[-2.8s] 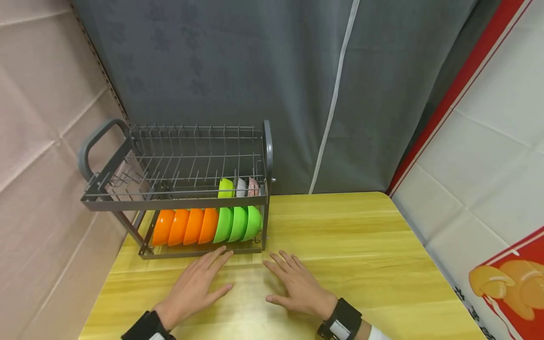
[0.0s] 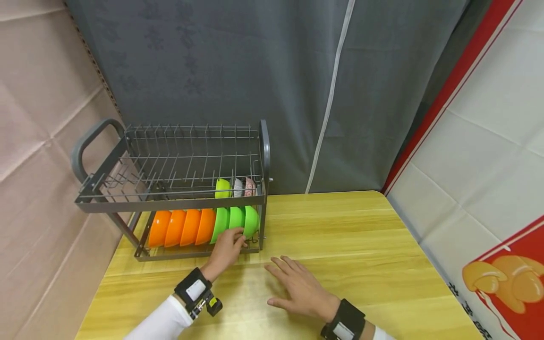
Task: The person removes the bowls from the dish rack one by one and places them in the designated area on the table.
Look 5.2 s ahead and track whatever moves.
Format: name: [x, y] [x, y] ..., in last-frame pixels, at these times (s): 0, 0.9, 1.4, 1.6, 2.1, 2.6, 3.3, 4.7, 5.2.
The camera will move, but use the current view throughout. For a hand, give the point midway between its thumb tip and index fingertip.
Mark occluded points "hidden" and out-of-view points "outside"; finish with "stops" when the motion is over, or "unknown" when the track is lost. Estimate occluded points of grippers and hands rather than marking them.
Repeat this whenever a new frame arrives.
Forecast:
green plastic bowl: [251, 222] [247, 222] [245, 223] [245, 223] [243, 224] [243, 228] [246, 235] [246, 257] [246, 263]
left hand: [246, 235] [239, 233] [238, 233] [236, 233] [236, 236] [235, 240] [236, 250] [234, 271] [234, 281]

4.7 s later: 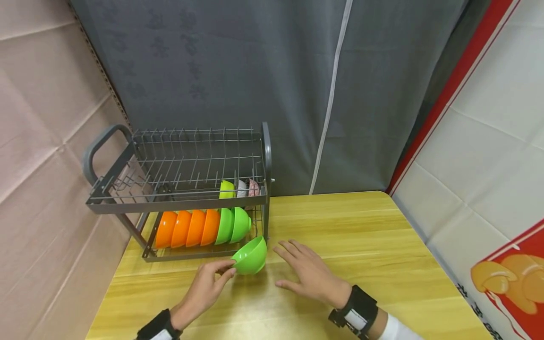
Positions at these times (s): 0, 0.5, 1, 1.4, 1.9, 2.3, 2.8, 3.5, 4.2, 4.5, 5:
green plastic bowl: [250, 256] [251, 262] [250, 264] [251, 265] [254, 263] [256, 264] [259, 268] [264, 270] [271, 271] [277, 270] [284, 263]
left hand: [238, 270] [238, 279] [242, 282] [241, 283] [243, 284] [244, 286] [246, 290] [253, 293] [258, 298] stops
right hand: [276, 266] [272, 264] [265, 272] [259, 282] [260, 288] [266, 291] [271, 297] [278, 300] [284, 300] [290, 299] [298, 292]

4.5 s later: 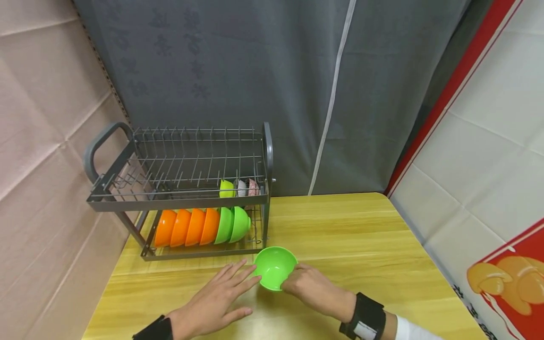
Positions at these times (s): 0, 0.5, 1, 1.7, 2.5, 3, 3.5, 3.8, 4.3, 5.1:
green plastic bowl: [276, 269] [284, 262] [292, 254] [300, 236] [302, 223] [302, 218] [298, 212] stops
left hand: [258, 298] [260, 296] [260, 294] [264, 291] [266, 291] [270, 292] [272, 294] [272, 296] [272, 297] [281, 290]
right hand: [289, 298] [297, 292] [307, 281] [314, 261] [310, 244] [308, 237] [304, 230] stops

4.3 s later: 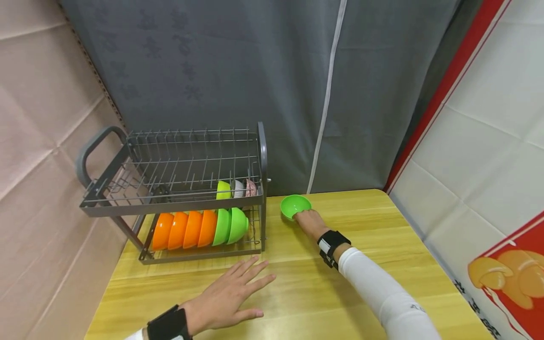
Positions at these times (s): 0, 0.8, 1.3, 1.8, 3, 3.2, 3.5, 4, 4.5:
left hand: [272, 298] [281, 290] [280, 290] [278, 288] [267, 285] [265, 285] [264, 286] [261, 288] [251, 287]
right hand: [302, 224] [302, 225] [294, 224] [292, 220] [283, 237] [282, 243] [281, 250] [277, 264] [273, 273]

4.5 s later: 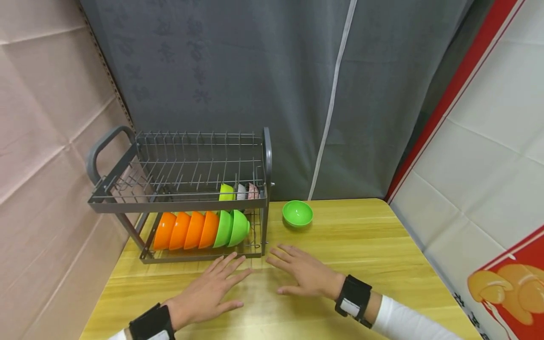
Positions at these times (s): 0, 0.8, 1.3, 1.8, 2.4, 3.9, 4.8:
left hand: [250, 290] [241, 280] [236, 264] [236, 248] [236, 234] [236, 238] [241, 241]
right hand: [272, 277] [263, 295] [261, 297] [258, 300] [258, 301] [253, 273] [252, 265]

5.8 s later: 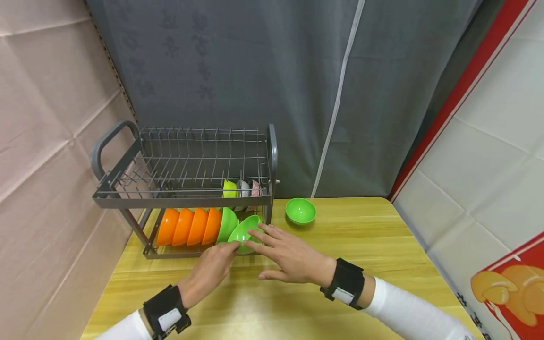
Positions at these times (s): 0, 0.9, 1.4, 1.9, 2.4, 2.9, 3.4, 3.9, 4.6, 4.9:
green plastic bowl: [246, 234] [245, 251] [249, 259] [250, 262] [252, 263] [255, 262] [257, 263] [259, 263] [269, 260] [271, 260]
left hand: [240, 251] [235, 273] [237, 281] [237, 285] [237, 285] [247, 292] [253, 293] [256, 293] stops

